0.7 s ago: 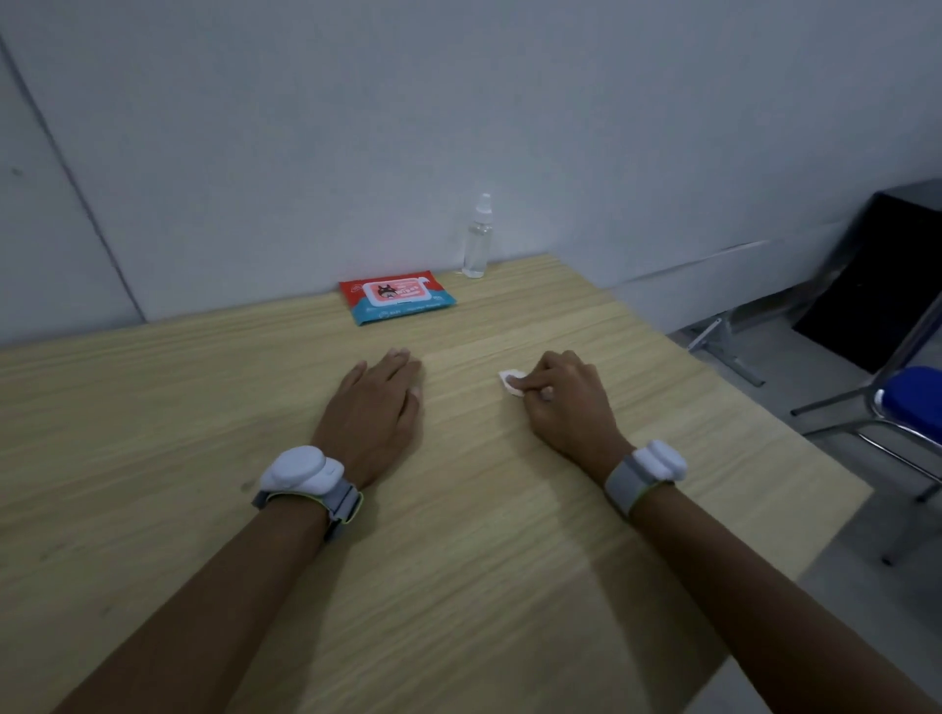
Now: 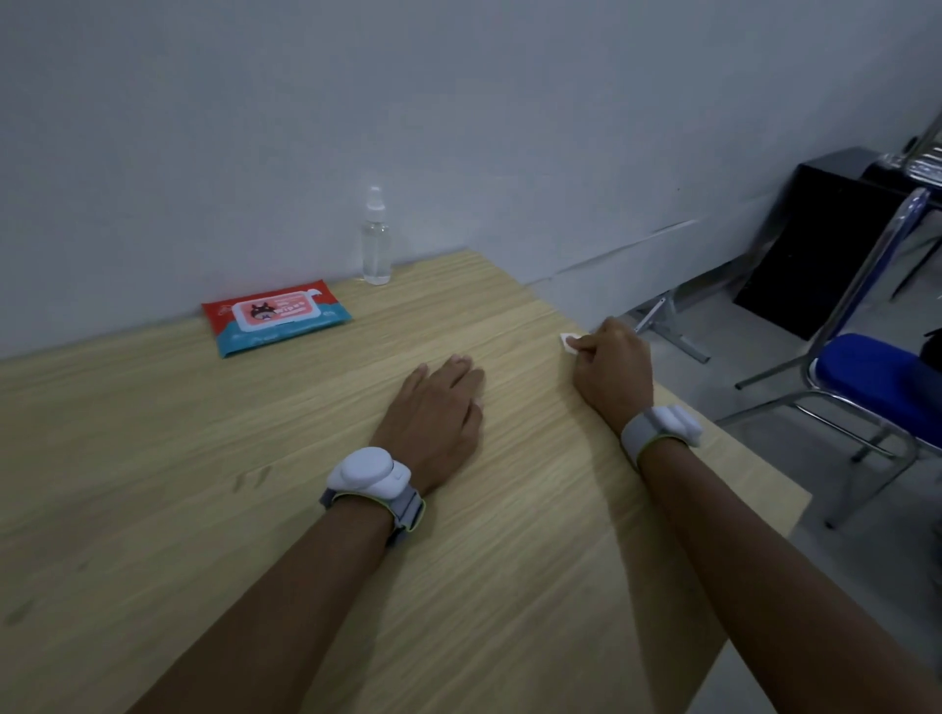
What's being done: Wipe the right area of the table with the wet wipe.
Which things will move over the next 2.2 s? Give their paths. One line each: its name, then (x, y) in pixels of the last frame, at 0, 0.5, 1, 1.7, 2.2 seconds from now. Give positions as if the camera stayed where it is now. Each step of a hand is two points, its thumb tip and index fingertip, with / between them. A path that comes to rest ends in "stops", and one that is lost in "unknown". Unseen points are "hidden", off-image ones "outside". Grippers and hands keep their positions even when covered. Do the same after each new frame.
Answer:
small white wet wipe: (570, 343) (379, 347) outside outside outside
left hand: (473, 395)/(480, 365) (337, 378)/(350, 349) outside outside outside
right hand: (587, 349)/(574, 344) (393, 357)/(379, 351) outside outside (30, 358)/(23, 363)

